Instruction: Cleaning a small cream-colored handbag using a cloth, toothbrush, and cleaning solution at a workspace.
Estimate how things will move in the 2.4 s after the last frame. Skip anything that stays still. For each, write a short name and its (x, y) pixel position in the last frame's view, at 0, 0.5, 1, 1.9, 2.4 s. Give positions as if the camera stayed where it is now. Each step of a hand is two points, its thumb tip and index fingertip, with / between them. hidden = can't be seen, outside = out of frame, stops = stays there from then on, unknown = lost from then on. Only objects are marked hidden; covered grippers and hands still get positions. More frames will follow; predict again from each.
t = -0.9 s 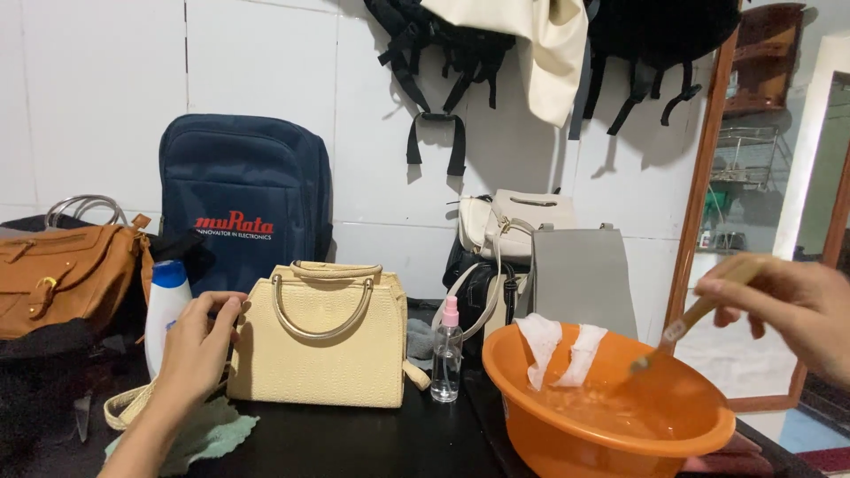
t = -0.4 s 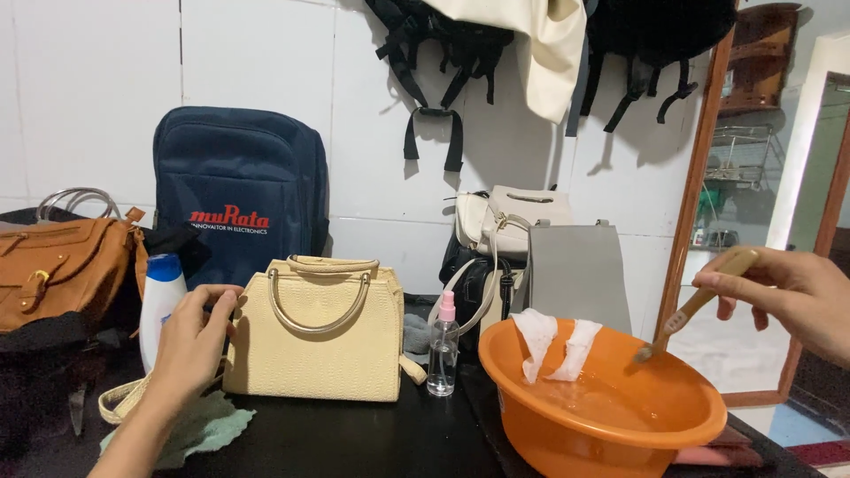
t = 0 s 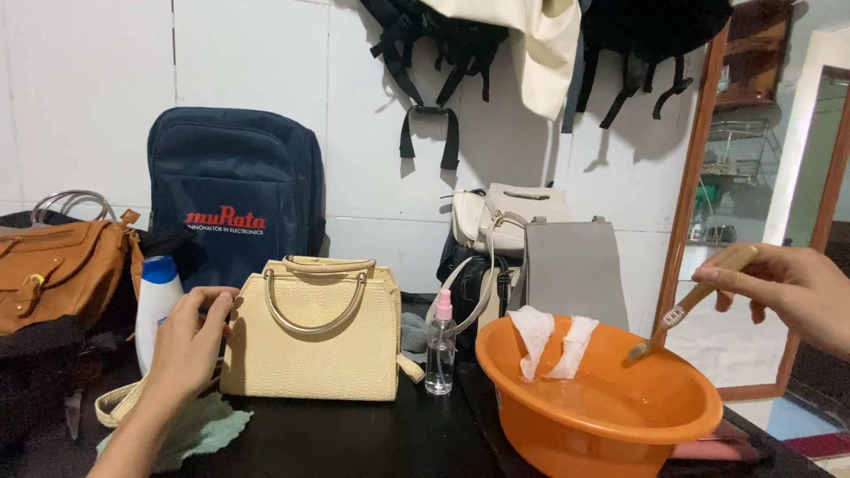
beige toothbrush: (688, 304) (652, 238) (415, 281) (405, 371) (403, 368)
left hand: (225, 295)/(238, 298) (234, 296)/(245, 297) (241, 312)/(239, 300) (264, 316)/(265, 277) (260, 306)/(255, 292)
right hand: (705, 272)/(696, 287) (665, 211)/(668, 228) (419, 280)/(412, 282) (438, 404)/(432, 391) (424, 397)/(428, 391)

